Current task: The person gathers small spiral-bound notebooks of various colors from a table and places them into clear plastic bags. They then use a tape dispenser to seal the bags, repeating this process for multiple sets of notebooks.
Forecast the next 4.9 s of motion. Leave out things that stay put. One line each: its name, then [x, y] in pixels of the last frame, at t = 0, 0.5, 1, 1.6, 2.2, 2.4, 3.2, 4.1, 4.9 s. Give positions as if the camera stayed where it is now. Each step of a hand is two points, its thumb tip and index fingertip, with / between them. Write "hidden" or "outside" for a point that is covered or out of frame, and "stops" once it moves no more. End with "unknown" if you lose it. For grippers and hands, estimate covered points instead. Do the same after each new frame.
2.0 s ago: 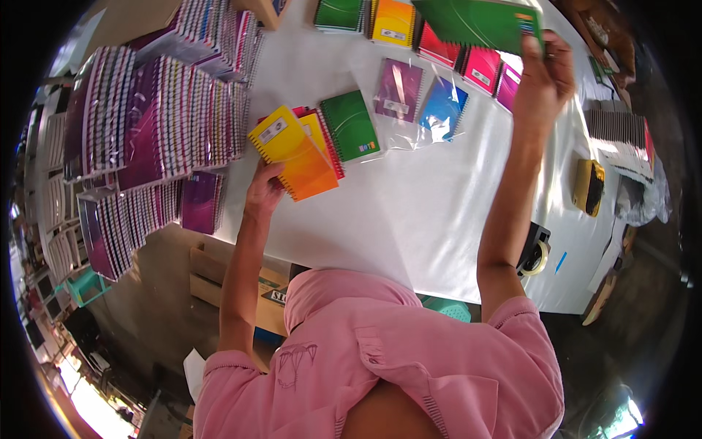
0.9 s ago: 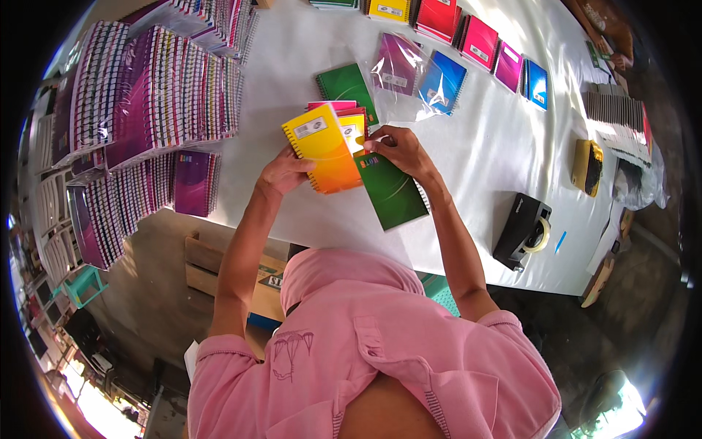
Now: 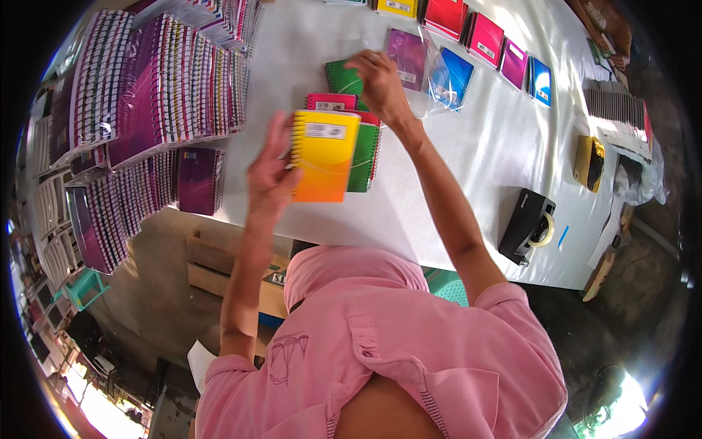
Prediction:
stack of small spiral notebooks: [340, 140] [340, 140] [346, 145] [344, 147] [381, 154] [380, 142] [425, 108] [453, 62] [472, 68]
green spiral notebook: [363, 157] [363, 157] [363, 157] [365, 153] hidden hidden [430, 103] hidden hidden
yellow-orange spiral notebook: [324, 156] [345, 157] [359, 139] [332, 119] hidden hidden [359, 145] [400, 102] [407, 105]
green spiral notebook: [346, 80] [363, 81] [340, 157] [341, 157] [386, 160] [384, 144] [429, 104] [472, 84] [490, 99]
red spiral notebook: [445, 14] [445, 14] [445, 14] [445, 14] [445, 14] [445, 14] [445, 14] [414, 63] [426, 72]
left hand: [302, 169]/[277, 114] [346, 153]/[302, 119] [341, 142]/[309, 112] [323, 142]/[294, 112] [362, 168]/[360, 139] [356, 144]/[359, 127] [368, 99]/[390, 98] [391, 54]/[407, 58] [413, 69]/[419, 60]
right hand: [354, 81]/[346, 65] [363, 68]/[357, 39] [373, 176]/[390, 165] [342, 154]/[341, 139] [375, 169]/[382, 130] [385, 143]/[410, 125] [476, 42]/[474, 34] [464, 56]/[482, 57] [536, 86]/[557, 93]

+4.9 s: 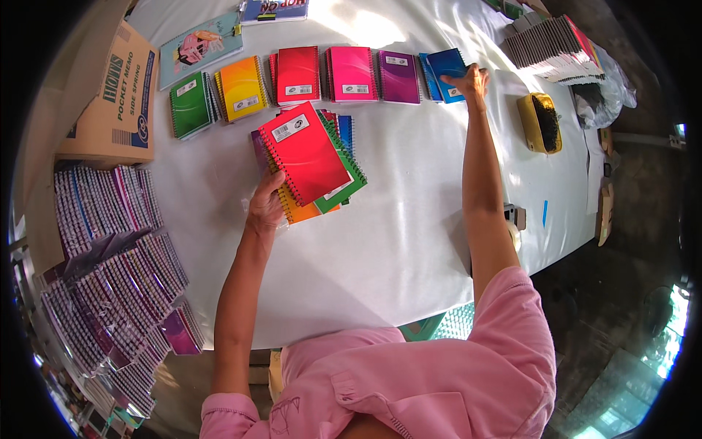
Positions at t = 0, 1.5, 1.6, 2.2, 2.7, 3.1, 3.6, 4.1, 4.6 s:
stack of small spiral notebooks: [310, 162] [328, 259] [329, 260] [329, 260] [329, 258] [329, 264] stops
blue spiral notebook: [450, 75] hidden hidden hidden hidden hidden [331, 270] [328, 264] [323, 268]
pink spiral notebook: [352, 74] [352, 74] [352, 74] [352, 74] [352, 74] [352, 74] [352, 74] [354, 78] [367, 179]
left hand: [280, 174]/[291, 149] [328, 287]/[289, 225] [326, 288]/[288, 225] [315, 291]/[299, 234] [301, 288]/[300, 219] [304, 290]/[295, 221] [319, 277]/[297, 224] [323, 269]/[298, 241] [309, 263]/[291, 240]
right hand: [443, 79]/[470, 71] [327, 283]/[339, 240] [328, 282]/[341, 241] [328, 283]/[335, 243] [329, 285]/[335, 244] [329, 283]/[335, 245] [331, 277]/[338, 235] [359, 77]/[379, 75] [415, 173]/[410, 151]

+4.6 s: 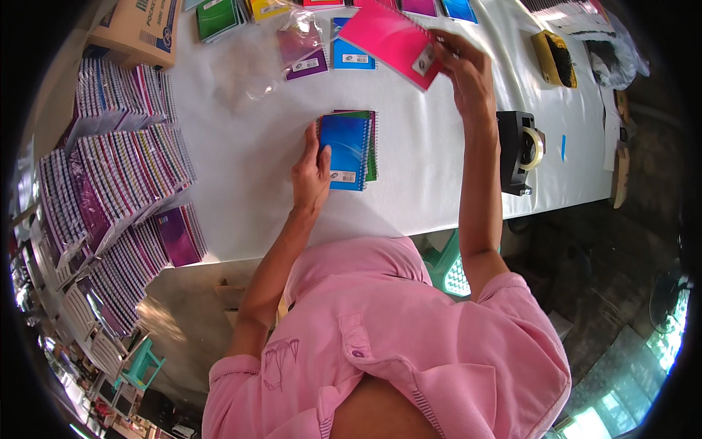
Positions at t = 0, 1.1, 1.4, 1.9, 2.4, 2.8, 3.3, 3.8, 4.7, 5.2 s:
stack of small spiral notebooks: [349, 149] [350, 154] [350, 154] [344, 155] [350, 160] [349, 167] [353, 151] [372, 132] [396, 142] [323, 143]
red spiral notebook: hidden [336, 132] [336, 132] [334, 115] hidden hidden hidden hidden hidden hidden
blue spiral notebook: [343, 151] [375, 166] [348, 163] [337, 159] [341, 162] [345, 165] [349, 168] [372, 149] [408, 141] [321, 142]
pink spiral notebook: [393, 42] [377, 135] [377, 135] [377, 136] hidden hidden hidden hidden hidden hidden
clear plastic wrapper: [267, 60] [267, 60] [267, 60] [267, 60] [267, 60] [267, 60] [267, 60] [270, 57] [272, 157] [328, 170]
left hand: [328, 148]/[311, 124] [346, 189]/[380, 188] [328, 143]/[323, 108] [345, 146]/[312, 103] [353, 187]/[319, 115] [349, 184]/[323, 122] [302, 145]/[273, 95] [231, 61]/[207, 39] [363, 195]/[390, 191] [366, 222]/[387, 216]
right hand: [438, 43]/[432, 31] [431, 136]/[396, 144] [379, 176]/[391, 177] [350, 151]/[349, 144] [342, 198]/[358, 132] [343, 190]/[359, 139] [348, 178]/[369, 128] [373, 157]/[387, 111] [411, 134]/[391, 126] [320, 137]/[334, 134]

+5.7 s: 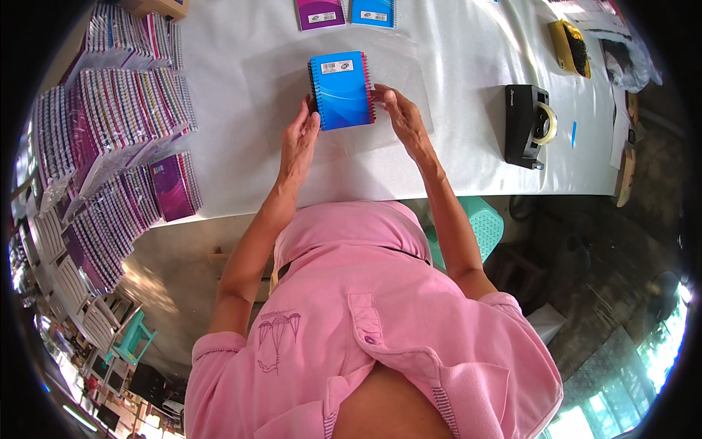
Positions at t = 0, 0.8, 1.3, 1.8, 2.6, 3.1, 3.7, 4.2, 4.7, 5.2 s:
clear plastic wrapper: [351, 99] [368, 97] [355, 91] [337, 87] [356, 94] [336, 105] [339, 102] [341, 87] [335, 81] [355, 82]
left hand: [320, 112]/[306, 99] [322, 113]/[302, 92] [331, 96]/[300, 70] [355, 94]/[315, 69] [340, 99]/[305, 74] [295, 159]/[271, 129] [311, 91]/[273, 70] [330, 109]/[362, 57] [280, 92]/[273, 47] [333, 85]/[357, 78]
right hand: [388, 89]/[377, 86] [422, 105]/[438, 102] [418, 107]/[418, 97] [359, 132]/[358, 127] [363, 102]/[351, 97] [356, 109]/[352, 105] [332, 104]/[342, 101] [344, 103]/[344, 96] [345, 100]/[347, 96] [365, 112]/[362, 103]

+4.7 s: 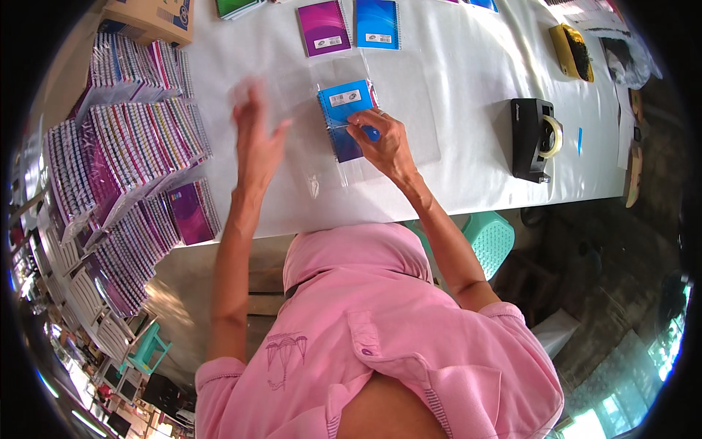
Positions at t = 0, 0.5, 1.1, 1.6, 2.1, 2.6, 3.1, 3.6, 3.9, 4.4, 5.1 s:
stack of small spiral notebooks: [352, 120] [352, 120] [352, 120] [352, 120] [352, 120] [352, 120] [352, 120] [352, 120] [352, 120] [371, 118] [385, 127]
blue spiral notebook: [351, 120] [351, 120] [351, 120] [351, 120] [351, 120] [351, 120] [351, 120] [351, 120] [351, 120] [371, 118] hidden
clear plastic wrapper: [342, 123] [354, 125] [357, 127] [374, 126] [376, 128] [363, 125] [359, 121] [374, 121] [373, 124] [375, 117] [384, 132]
left hand: [288, 124]/[278, 81] [339, 113]/[362, 105] [349, 108]/[374, 103] [372, 114]/[393, 109] [371, 104]/[396, 54] [351, 95]/[393, 46] [345, 91]/[372, 41] [362, 98]/[384, 44] [370, 104]/[386, 47] [349, 114]/[324, 95] [380, 156]/[353, 92]
right hand: [352, 128]/[354, 125] [373, 139]/[369, 131] [377, 143]/[360, 134] [398, 143]/[378, 135] [403, 142]/[386, 132] [543, 159]/[538, 159] [533, 186]/[535, 185] [383, 128]/[389, 115] [376, 128]/[386, 111] [376, 125]/[385, 91] [390, 144]/[401, 92]

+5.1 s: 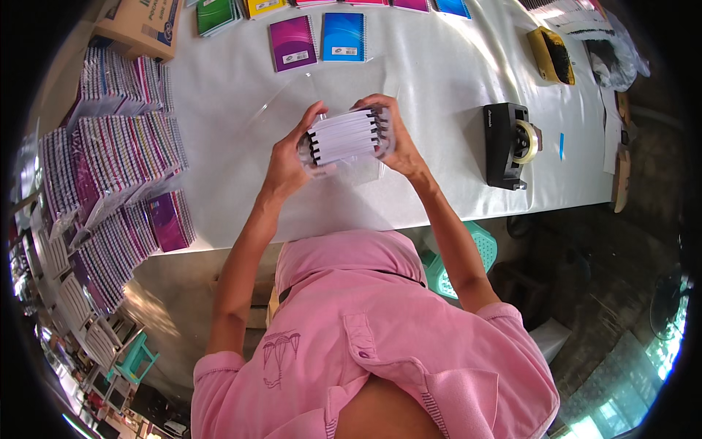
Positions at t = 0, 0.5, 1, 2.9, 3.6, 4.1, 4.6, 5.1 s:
stack of small spiral notebooks: [346, 137] [345, 129] [342, 130] [357, 128] [357, 134] [348, 133] [354, 126] [327, 127]
clear plastic wrapper: [347, 143] [348, 138] [344, 141] [353, 134] [349, 138] [348, 141] [353, 133] [343, 118]
left hand: [341, 166]/[317, 104] [328, 164]/[323, 137] [329, 165]/[321, 136] [317, 148]/[351, 115] [305, 147]/[340, 114] [321, 150]/[347, 120] [354, 141]/[364, 91] [286, 159]/[263, 93]
right hand: [353, 155]/[363, 103] [364, 166]/[370, 122] [361, 173]/[359, 133] [529, 163]/[532, 165] [513, 196]/[514, 197] [350, 149]/[350, 165] [345, 147]/[344, 169] [325, 153]/[337, 106]

